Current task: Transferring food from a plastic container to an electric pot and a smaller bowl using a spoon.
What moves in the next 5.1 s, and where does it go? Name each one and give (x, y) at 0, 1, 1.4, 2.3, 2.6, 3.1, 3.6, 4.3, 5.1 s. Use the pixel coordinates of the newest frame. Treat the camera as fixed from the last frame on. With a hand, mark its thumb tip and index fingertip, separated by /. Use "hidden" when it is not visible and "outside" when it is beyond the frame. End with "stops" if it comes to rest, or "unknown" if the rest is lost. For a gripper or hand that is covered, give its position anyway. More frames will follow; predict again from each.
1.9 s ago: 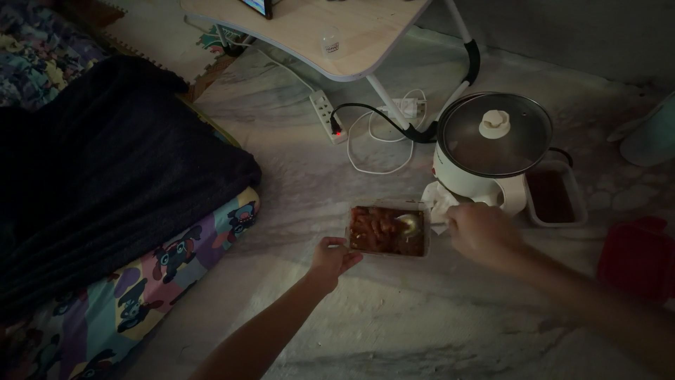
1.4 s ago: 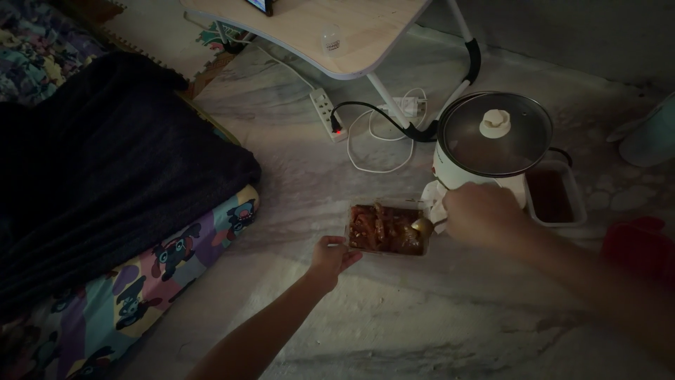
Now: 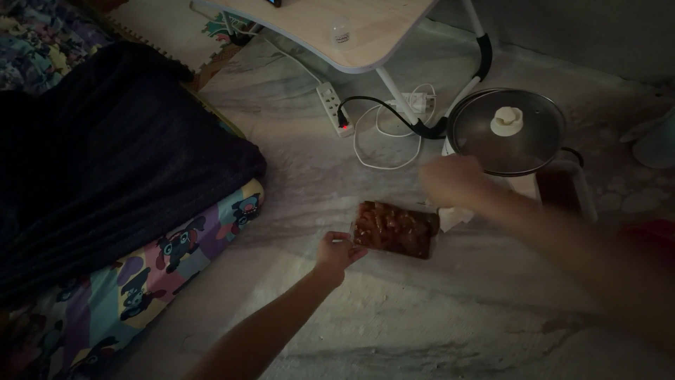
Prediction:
metal spoon: (430, 209) (432, 231) (437, 232) (447, 219) (454, 247) (455, 245) (455, 237) (446, 218) (456, 204)
right hand: (440, 191)/(441, 190) (467, 254)/(446, 240) (461, 258)/(457, 246) (468, 216)/(476, 220) (485, 243)/(482, 245) (479, 242)/(482, 247) (485, 241)/(484, 240) (479, 230)/(471, 219) (493, 225)/(484, 211)

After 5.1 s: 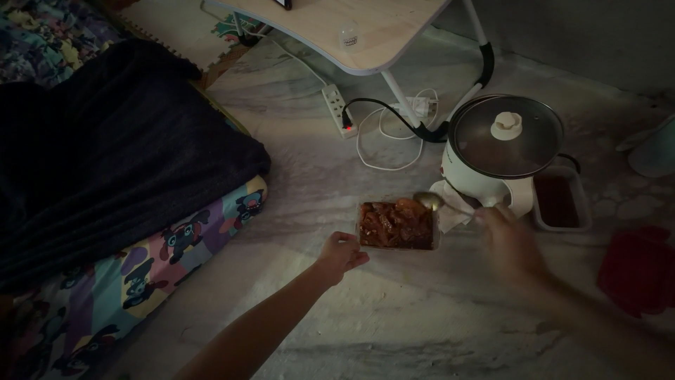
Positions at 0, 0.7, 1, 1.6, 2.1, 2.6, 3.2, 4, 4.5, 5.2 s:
metal spoon: (451, 208) (454, 240) (455, 231) (440, 222) (436, 223) (452, 227) (533, 232) outside (582, 154) (560, 181)
clear rectangular container of marinated meat: (398, 225) (396, 225) (397, 225) (399, 222) (398, 224) (413, 228) stops
glass pot lid with white knob: (506, 136) (506, 136) (506, 136) (506, 136) (506, 136) (506, 136) (514, 141) (518, 108) (518, 115) (515, 114)
sauce-coated piece of meat: (409, 208) (409, 208) (409, 208) (403, 199) (402, 203) (422, 205) (489, 209) (630, 124) hidden hidden
left hand: (359, 246)/(354, 239) (358, 241)/(356, 239) (358, 241)/(356, 240) (362, 249)/(357, 232) (360, 248)/(358, 232) (358, 237)/(352, 220) (520, 145)/(528, 116) (519, 112)/(526, 81) (511, 123)/(532, 89) (511, 122)/(527, 89)
right hand: (486, 229)/(478, 216) (482, 249)/(482, 245) (476, 232)/(480, 238) (464, 233)/(462, 227) (454, 226)/(452, 223) (478, 238)/(469, 239) (588, 248)/(565, 248) outside (624, 152)/(616, 146) (614, 194)/(592, 176)

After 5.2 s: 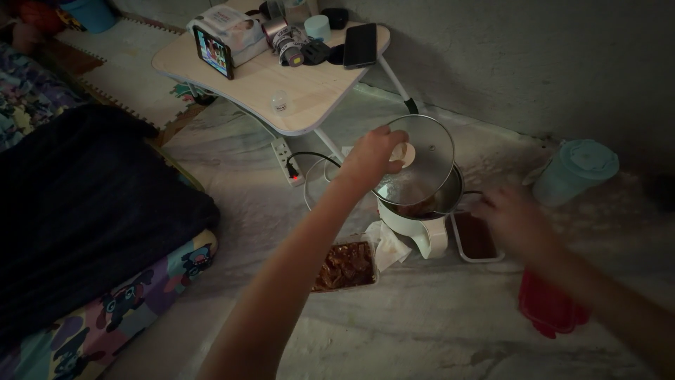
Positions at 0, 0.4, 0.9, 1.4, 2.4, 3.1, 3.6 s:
metal spoon: (451, 213) (463, 193) (464, 202) (530, 190) (541, 186) (382, 255) (358, 258)
glass pot lid with white knob: (411, 159) (412, 161) (420, 164) (425, 173) (422, 180) stops
left hand: (400, 168)/(406, 141) (399, 168)/(406, 142) (406, 169)/(412, 144) (415, 177)/(422, 158) (423, 181)/(424, 161) (305, 251)/(299, 245) (299, 254)/(294, 257)
right hand: (491, 222)/(474, 208) (499, 214)/(485, 192) (482, 208)/(482, 209) (588, 217)/(574, 215) (606, 209)/(593, 206) (411, 272)/(398, 257) (388, 275)/(373, 263)

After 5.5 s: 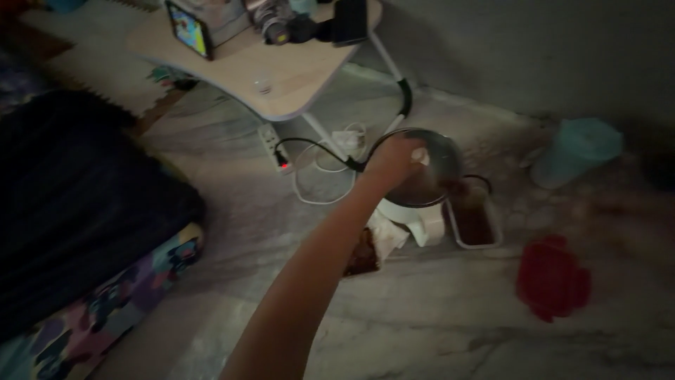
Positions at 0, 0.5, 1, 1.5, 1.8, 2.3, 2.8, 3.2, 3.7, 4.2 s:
metal spoon: (506, 201) (494, 164) (470, 173) (465, 178) (464, 180) (468, 175) (535, 162) (530, 168) (410, 234) (366, 247)
glass pot lid with white knob: (418, 167) (409, 145) (411, 146) (413, 144) (413, 146) (414, 151) (415, 157) stops
left hand: (419, 167)/(423, 145) (399, 146)/(396, 127) (403, 147)/(403, 124) (405, 144)/(405, 122) (405, 148)/(406, 124) (406, 153)/(410, 129) (410, 158)/(416, 137) (414, 165)/(422, 145) (350, 161)/(353, 149) (305, 230)/(301, 219)
right hand: (621, 234)/(612, 239) (536, 171)/(524, 170) (505, 184)/(492, 167) (502, 197)/(488, 178) (490, 184)/(492, 189) (502, 187)/(493, 177) (589, 185)/(576, 185) (592, 191)/(576, 190) (452, 244)/(445, 240) (393, 254)/(388, 252)

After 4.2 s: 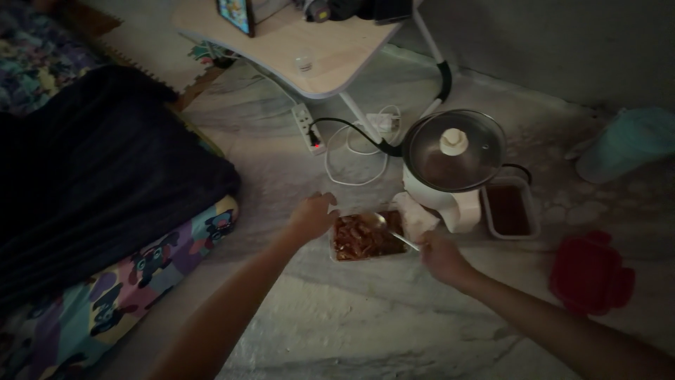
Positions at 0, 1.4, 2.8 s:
red plastic snap lid: (591, 273) outside (620, 192)
small white tub of brown sauce: (509, 209) (524, 206) (562, 211)
left hand: (338, 214)/(335, 203) (483, 227)/(484, 223) (536, 211)/(529, 219)
right hand: (427, 245)/(421, 242) (633, 205)/(645, 190) (546, 230)/(561, 191)

